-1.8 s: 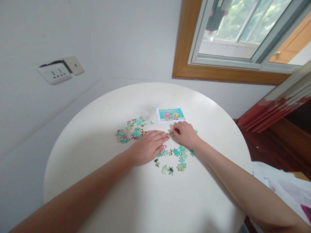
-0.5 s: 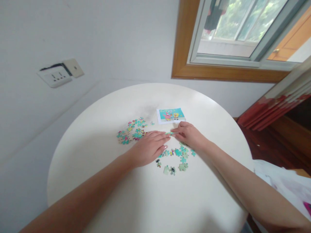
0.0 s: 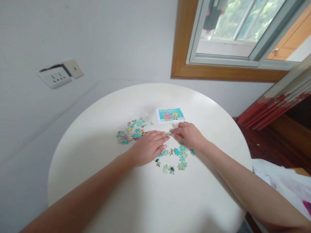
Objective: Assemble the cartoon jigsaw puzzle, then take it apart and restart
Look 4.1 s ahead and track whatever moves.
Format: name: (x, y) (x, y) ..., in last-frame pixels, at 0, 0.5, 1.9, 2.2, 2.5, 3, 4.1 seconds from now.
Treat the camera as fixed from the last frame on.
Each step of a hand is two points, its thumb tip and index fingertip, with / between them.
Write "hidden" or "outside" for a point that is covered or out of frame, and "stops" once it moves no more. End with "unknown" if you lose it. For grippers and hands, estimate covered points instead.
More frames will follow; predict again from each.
teal-green edge puzzle piece: (196, 130) (196, 130) (196, 130) (195, 130) (196, 130) (177, 131) (176, 132)
left hand: (166, 147)/(171, 140) (166, 146)/(171, 140) (162, 140)/(168, 138) (155, 136)/(161, 133) (154, 136)/(161, 133) (155, 137)/(163, 134) (154, 138)/(163, 135)
right hand: (173, 135)/(170, 132) (175, 135)/(171, 134) (205, 129)/(200, 129) (200, 131)/(196, 129) (198, 131)/(196, 131) (180, 131)/(180, 132) (180, 131)/(176, 131)

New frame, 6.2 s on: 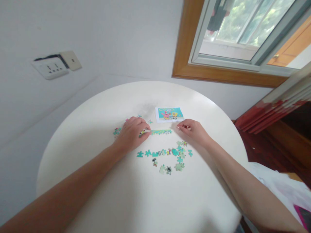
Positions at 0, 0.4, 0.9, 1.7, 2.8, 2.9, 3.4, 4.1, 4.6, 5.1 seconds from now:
light green edge puzzle piece: hidden (185, 149) (178, 142) (174, 128) (174, 130) stops
left hand: (148, 131)/(148, 130) (148, 129)/(149, 128) (148, 131)/(151, 129) (152, 134)/(155, 132) stops
right hand: (179, 128)/(177, 130) (187, 150)/(183, 150) (182, 144)/(182, 144) (178, 128)/(173, 127) (175, 132)/(172, 129) stops

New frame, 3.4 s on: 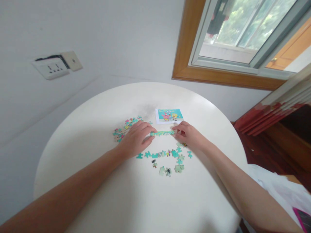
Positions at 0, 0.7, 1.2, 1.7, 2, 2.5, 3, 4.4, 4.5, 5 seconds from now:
left hand: (153, 136)/(156, 133) (153, 136)/(156, 133) (154, 137)/(156, 134) (153, 136)/(156, 133) (153, 136)/(156, 133) (150, 137)/(152, 135) (150, 137)/(151, 135) (148, 133)/(149, 132) stops
right hand: (175, 135)/(171, 131) (176, 134)/(172, 132) (175, 134)/(171, 131) (174, 134)/(171, 132) (174, 135)/(170, 132) (176, 134)/(172, 132) (176, 134)/(172, 132) (175, 134)/(173, 131) (175, 133)/(173, 130) (185, 134)/(181, 135)

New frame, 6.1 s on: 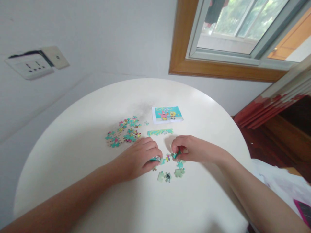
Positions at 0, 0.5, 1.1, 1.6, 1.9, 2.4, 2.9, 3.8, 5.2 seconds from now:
teal puzzle piece: (174, 155) (172, 158) (170, 163) stops
left hand: (159, 161)/(161, 160) (159, 159)/(161, 161) (156, 154)/(160, 155) (150, 146)/(154, 147) (150, 147)/(154, 148) (150, 146)/(153, 147) (151, 147)/(153, 149) (145, 143)/(146, 145) (155, 157)/(158, 157)
right hand: (178, 158)/(175, 157) (179, 160)/(172, 159) (192, 159)/(185, 161) (189, 164)/(181, 168) (190, 153)/(185, 157) (200, 143)/(193, 144) (194, 140)/(188, 144) (184, 147)/(177, 149) (185, 156)/(176, 161)

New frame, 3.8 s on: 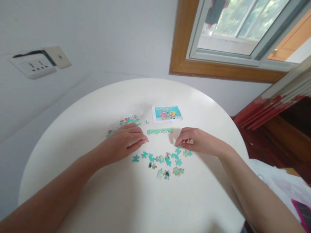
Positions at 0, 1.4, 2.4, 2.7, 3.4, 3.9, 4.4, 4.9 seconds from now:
green corner puzzle piece: hidden hidden hidden hidden (179, 161) (177, 133) (174, 124) (174, 127)
left hand: (145, 141)/(146, 143) (154, 155)/(157, 155) (151, 159)/(158, 156) (165, 180)/(175, 173) (157, 156)/(166, 153) (156, 150)/(164, 145) (156, 148)/(164, 142) (154, 143)/(160, 134)
right hand: (183, 146)/(176, 148) (184, 155)/(175, 160) (188, 140)/(181, 142) (193, 142)/(186, 143) (184, 163)/(177, 165) (180, 132)/(176, 132) (178, 125)/(178, 127) (177, 127)/(177, 130)

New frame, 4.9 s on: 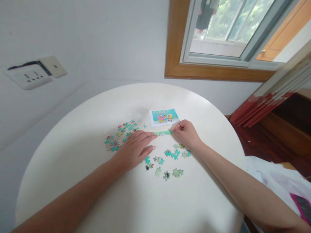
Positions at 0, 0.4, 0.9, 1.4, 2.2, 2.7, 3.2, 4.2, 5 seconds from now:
pale green puzzle piece: (158, 172) (158, 172) (158, 172) (158, 172) (158, 172) (158, 172) (158, 172) (169, 155) (171, 164)
left hand: (153, 146)/(158, 137) (154, 146)/(158, 138) (153, 147)/(158, 138) (141, 137)/(150, 132) (139, 137)/(144, 136) (142, 140)/(148, 138) (151, 171)/(156, 154) (142, 144)/(145, 143) (130, 162)/(136, 159)
right hand: (175, 129)/(175, 132) (175, 129)/(175, 132) (176, 129)/(174, 130) (177, 131)/(172, 130) (179, 130)/(176, 131) (188, 146)/(182, 147) (173, 155)/(166, 155) (177, 158)/(169, 159) (176, 156)/(173, 163)

